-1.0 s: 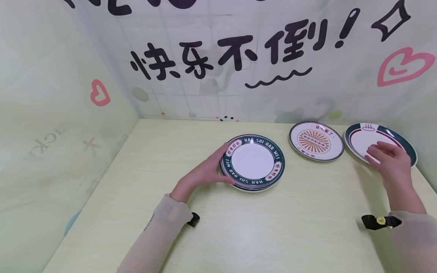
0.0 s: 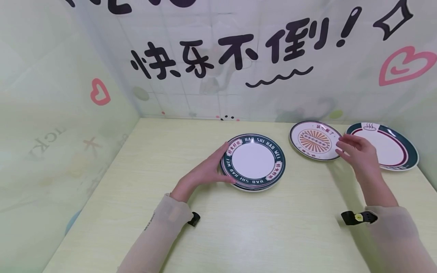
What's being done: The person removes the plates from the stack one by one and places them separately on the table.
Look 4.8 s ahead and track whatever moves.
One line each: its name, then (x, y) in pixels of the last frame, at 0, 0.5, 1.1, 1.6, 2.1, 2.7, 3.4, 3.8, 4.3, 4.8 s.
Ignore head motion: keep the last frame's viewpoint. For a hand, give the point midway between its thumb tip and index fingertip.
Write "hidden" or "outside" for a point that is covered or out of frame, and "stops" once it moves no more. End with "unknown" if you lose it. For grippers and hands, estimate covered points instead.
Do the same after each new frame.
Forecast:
right hand: (333, 138) (320, 139) (308, 141) (298, 144) (288, 148) (281, 153) (274, 156) stops

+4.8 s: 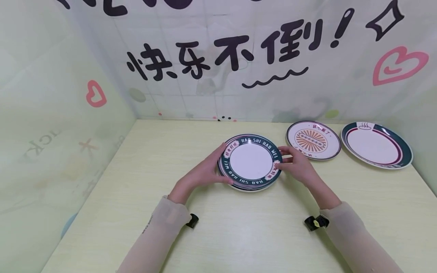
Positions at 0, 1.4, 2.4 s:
teal-rimmed plate with white lettering: (251, 161) (262, 163) (274, 161)
right hand: (270, 156) (281, 156) (295, 153)

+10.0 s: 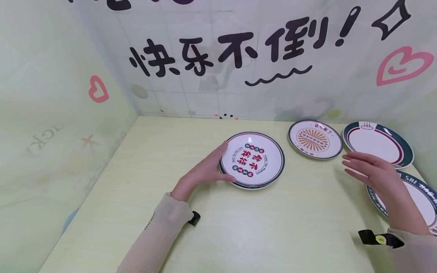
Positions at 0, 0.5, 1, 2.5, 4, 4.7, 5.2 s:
white plate with red Chinese characters: (252, 159) (252, 159) (252, 159) (252, 159) (260, 158) (294, 160) (311, 169)
right hand: (342, 156) (318, 153) (298, 154) (275, 158) (282, 155) (316, 159) (333, 167)

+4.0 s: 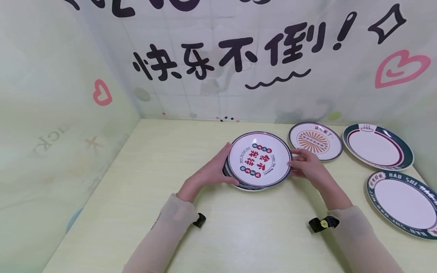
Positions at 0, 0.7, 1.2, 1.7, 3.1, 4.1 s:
white plate with red Chinese characters: (260, 159) (294, 162) (311, 171) hidden hidden (333, 193)
right hand: (282, 157) (315, 160) (333, 169) unknown

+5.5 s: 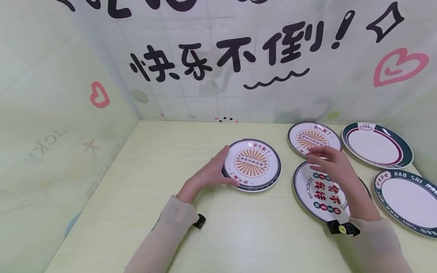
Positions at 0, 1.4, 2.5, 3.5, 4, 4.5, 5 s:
right hand: (302, 152) (269, 160) (267, 165) stops

